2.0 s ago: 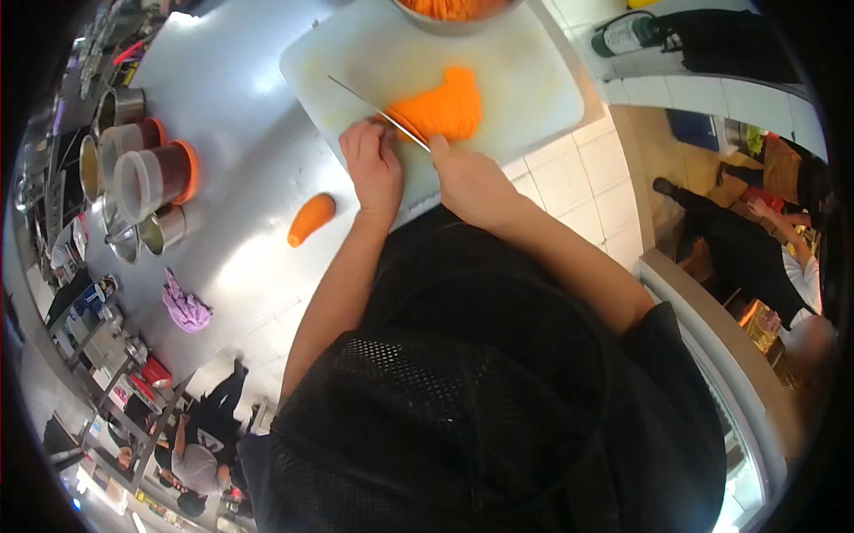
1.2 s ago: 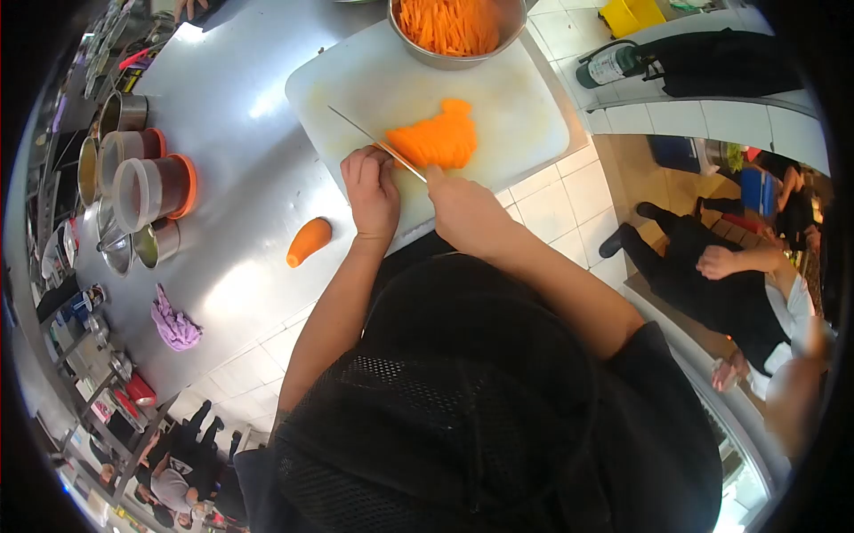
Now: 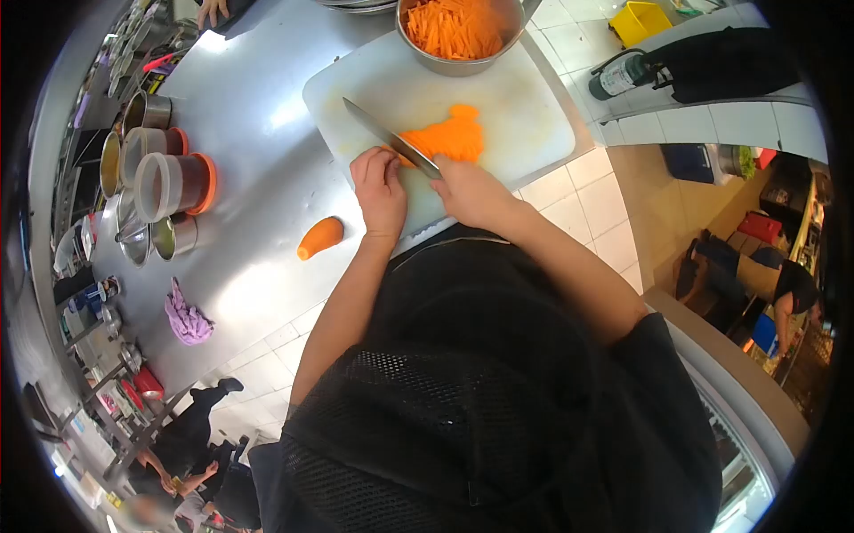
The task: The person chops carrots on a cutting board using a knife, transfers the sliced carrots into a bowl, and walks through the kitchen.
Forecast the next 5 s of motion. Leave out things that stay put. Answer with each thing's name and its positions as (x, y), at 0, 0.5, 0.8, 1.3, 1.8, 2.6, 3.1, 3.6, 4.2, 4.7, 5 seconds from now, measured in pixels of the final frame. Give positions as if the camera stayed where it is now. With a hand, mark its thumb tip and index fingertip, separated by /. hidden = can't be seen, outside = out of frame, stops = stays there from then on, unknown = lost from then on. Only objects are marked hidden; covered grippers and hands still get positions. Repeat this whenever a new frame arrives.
chef's knife: (406, 148) (411, 163) (407, 153) (414, 163) (411, 151) (398, 143) (498, 108) (508, 107) (508, 107) (505, 111) (508, 116)
left hand: (394, 159)/(394, 154) (394, 159)/(393, 153) (393, 158)/(393, 152) (393, 159)/(394, 152) (394, 157)/(394, 151) (395, 156)/(393, 150) (457, 147)/(431, 110) (488, 134)/(471, 120) (483, 136)/(462, 109) (475, 126)/(471, 115) (469, 125)/(467, 113)
right hand: (444, 181)/(443, 171) (468, 211)/(463, 203) (450, 183)/(448, 176) (464, 205)/(463, 193) (449, 178)/(454, 171) (431, 174)/(436, 166) (539, 143)/(539, 129) (554, 134)/(543, 115) (550, 126)/(539, 113) (558, 145)/(548, 129) (569, 150)/(558, 134)

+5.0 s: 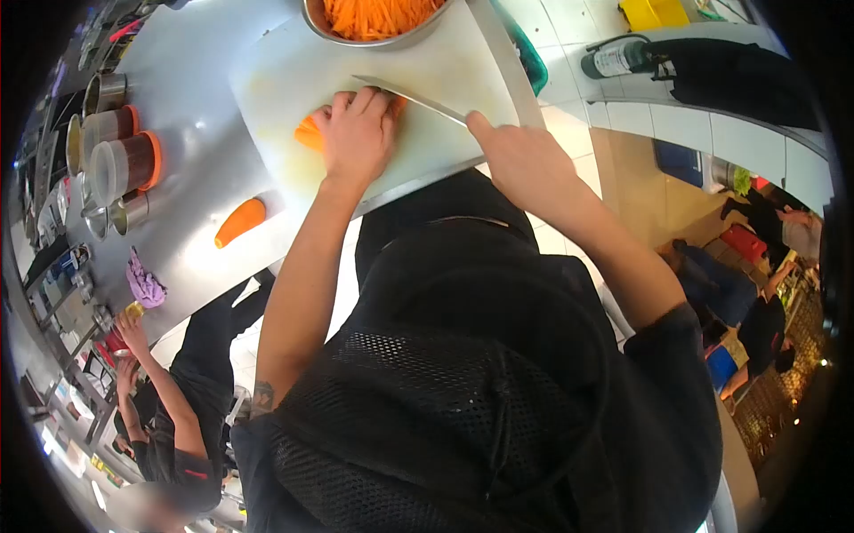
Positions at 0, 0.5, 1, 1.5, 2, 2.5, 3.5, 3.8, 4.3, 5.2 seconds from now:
chef's knife: (427, 103) (400, 92) (418, 102) (378, 84) (375, 85) (391, 109) (365, 91) (411, 114) (415, 16) (425, 128)
sliced carrot: (347, 124) (345, 120) (344, 123) (346, 122) (344, 124) (344, 125) (347, 127) (347, 128) (309, 119) (343, 125)
left hand: (387, 108)/(388, 93) (387, 111)/(386, 99) (390, 109)/(387, 93) (377, 112)/(374, 97) (380, 112)/(377, 98) (377, 118)/(370, 102) (374, 116)/(370, 103) (361, 126)/(365, 108) (456, 95)/(458, 9) (371, 122)/(370, 110)
right hand: (499, 147)/(488, 126) (459, 120)/(454, 104) (467, 134)/(474, 122) (446, 113)/(434, 99) (437, 118)/(431, 104) (459, 150)/(452, 133) (417, 125)/(417, 111) (467, 153)/(462, 137) (516, 49)/(498, 16) (487, 183)/(475, 151)

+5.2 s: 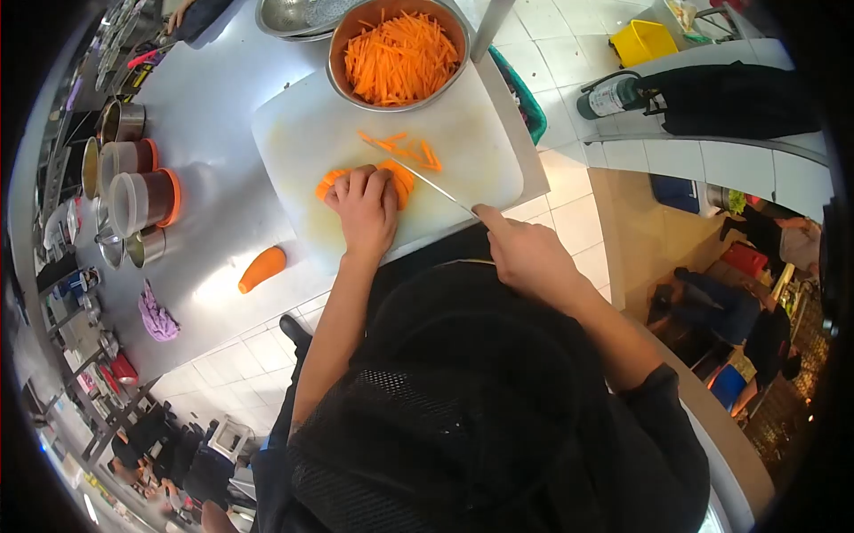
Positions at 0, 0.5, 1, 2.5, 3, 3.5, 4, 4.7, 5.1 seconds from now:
chef's knife: (440, 189) (418, 186) (400, 175) (411, 170) (405, 176) (390, 175) (372, 159) (377, 165) (412, 163)
left hand: (390, 181)/(388, 170) (390, 183)/(386, 171) (389, 180)/(382, 171) (385, 190)/(382, 174) (383, 186)/(383, 172) (382, 185)/(379, 171) (382, 181)/(377, 168) (379, 182)/(374, 169) (366, 188)/(363, 174)
right hand: (496, 239)/(485, 210) (472, 233)/(465, 212) (457, 222)/(450, 205) (455, 209)/(455, 196) (457, 217)/(450, 198) (443, 218)/(439, 202) (430, 203)/(424, 181) (417, 204)/(420, 191) (446, 199)/(450, 182)

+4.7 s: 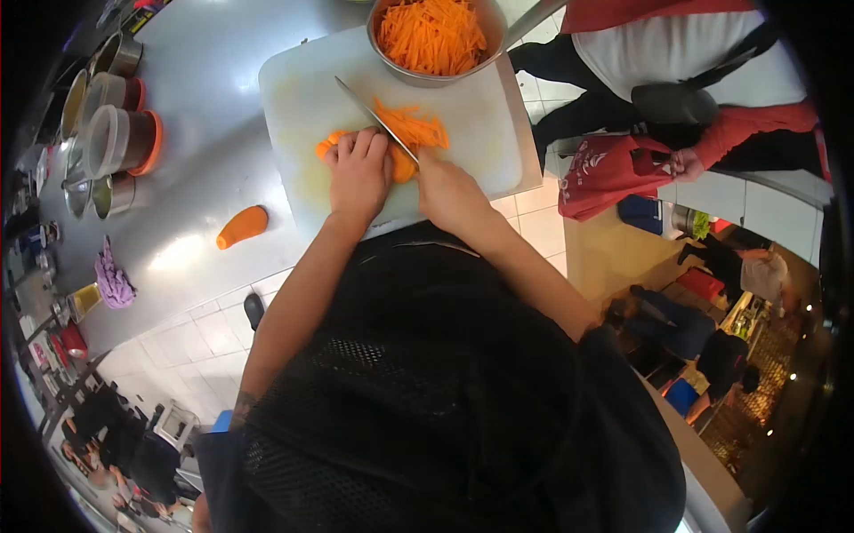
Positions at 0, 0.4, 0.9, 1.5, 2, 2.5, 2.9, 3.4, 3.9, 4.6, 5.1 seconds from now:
chef's knife: (388, 132) (426, 135) (399, 149) (393, 150) (378, 129) (402, 157) (400, 161) (377, 136) (381, 135) (474, 43) (494, 52)
left hand: (386, 150)/(384, 135) (375, 152)/(376, 137) (376, 153)/(378, 137) (373, 154)/(375, 138) (375, 150)/(375, 134) (372, 151)/(371, 136) (372, 151)/(369, 139) (370, 153)/(368, 142) (362, 150)/(362, 136) (457, 74)/(450, 16) (470, 54)/(475, 9)
right hand: (422, 176)/(427, 165) (454, 174)/(460, 159) (452, 210)/(448, 185) (434, 200)/(430, 180) (425, 172)/(422, 153) (434, 194)/(436, 179) (426, 194)/(431, 180) (406, 179)/(411, 165) (427, 177)/(425, 152) (544, 66)/(536, 44) (545, 70)/(539, 46)

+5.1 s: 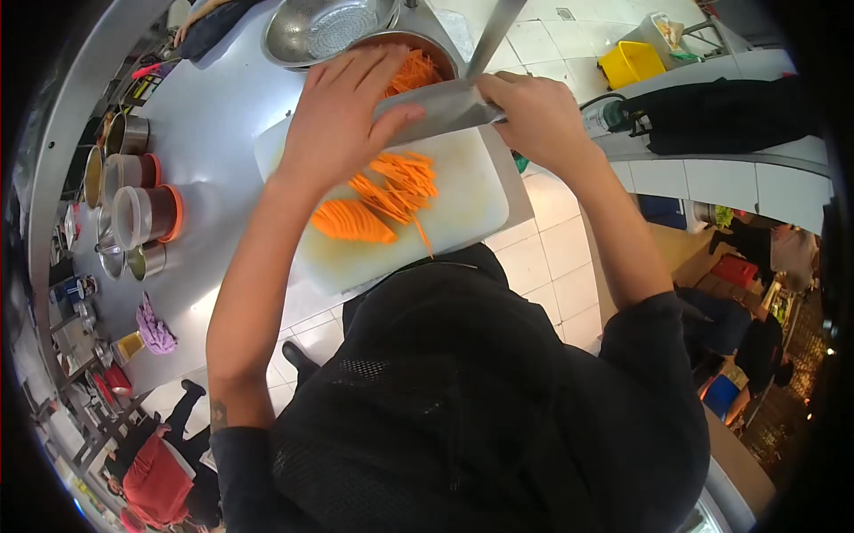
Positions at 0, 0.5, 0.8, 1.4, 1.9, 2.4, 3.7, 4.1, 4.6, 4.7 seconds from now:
chef's knife: (444, 107) (446, 127) (445, 95) (477, 65) (403, 224) (389, 246) (361, 218) (353, 198) (355, 217) (368, 223)
sliced carrot: (351, 221) (351, 221) (351, 221) (351, 221) (356, 226) (369, 224) stops
left hand: (412, 122)/(407, 74) (433, 243)/(434, 239) (439, 232)/(440, 230) (381, 140)/(382, 115) (346, 228)/(345, 216) (356, 216)/(355, 205) stops
right hand: (499, 111)/(488, 88) (515, 147)/(523, 128) (523, 147)/(543, 138) (511, 124)/(524, 126) (441, 265)/(445, 253) (422, 289)/(430, 272) (399, 262)/(398, 245) (393, 242)/(391, 221) (394, 256)/(390, 236) (403, 272)/(400, 252)

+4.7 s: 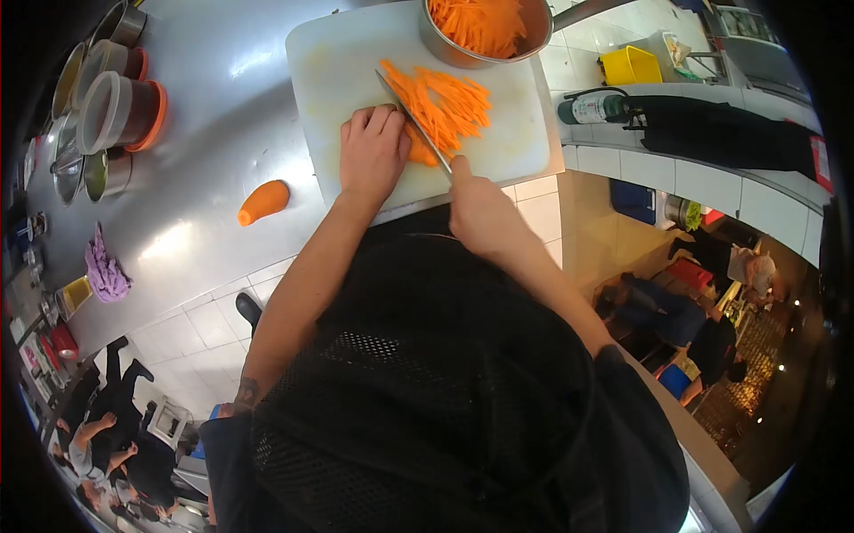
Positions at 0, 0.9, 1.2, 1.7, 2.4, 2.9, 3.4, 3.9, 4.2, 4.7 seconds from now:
chef's knife: (424, 136) (412, 109) (421, 136) (410, 133) (406, 129) (396, 126) (387, 105) (405, 99) (511, 47) (544, 41)
sliced carrot: (415, 147) (401, 140) (400, 144) (397, 144) (398, 145) (395, 146) (396, 144) stops
left hand: (402, 129)/(402, 115) (377, 130)/(391, 117) (374, 131)/(390, 116) (374, 131)/(389, 115) (378, 130)/(387, 117) (378, 128)/(384, 117) (381, 128)/(385, 119) (379, 128)/(385, 118) (458, 61)/(467, 37) (555, 42)/outside
right hand: (457, 195)/(455, 174) (451, 168)/(451, 145) (460, 207)/(455, 184) (446, 190)/(445, 172) (449, 183)/(447, 161) (434, 174)/(435, 155) (436, 157)/(432, 140) (444, 138)/(446, 121) (569, 88)/(573, 65) (576, 67)/(578, 46)

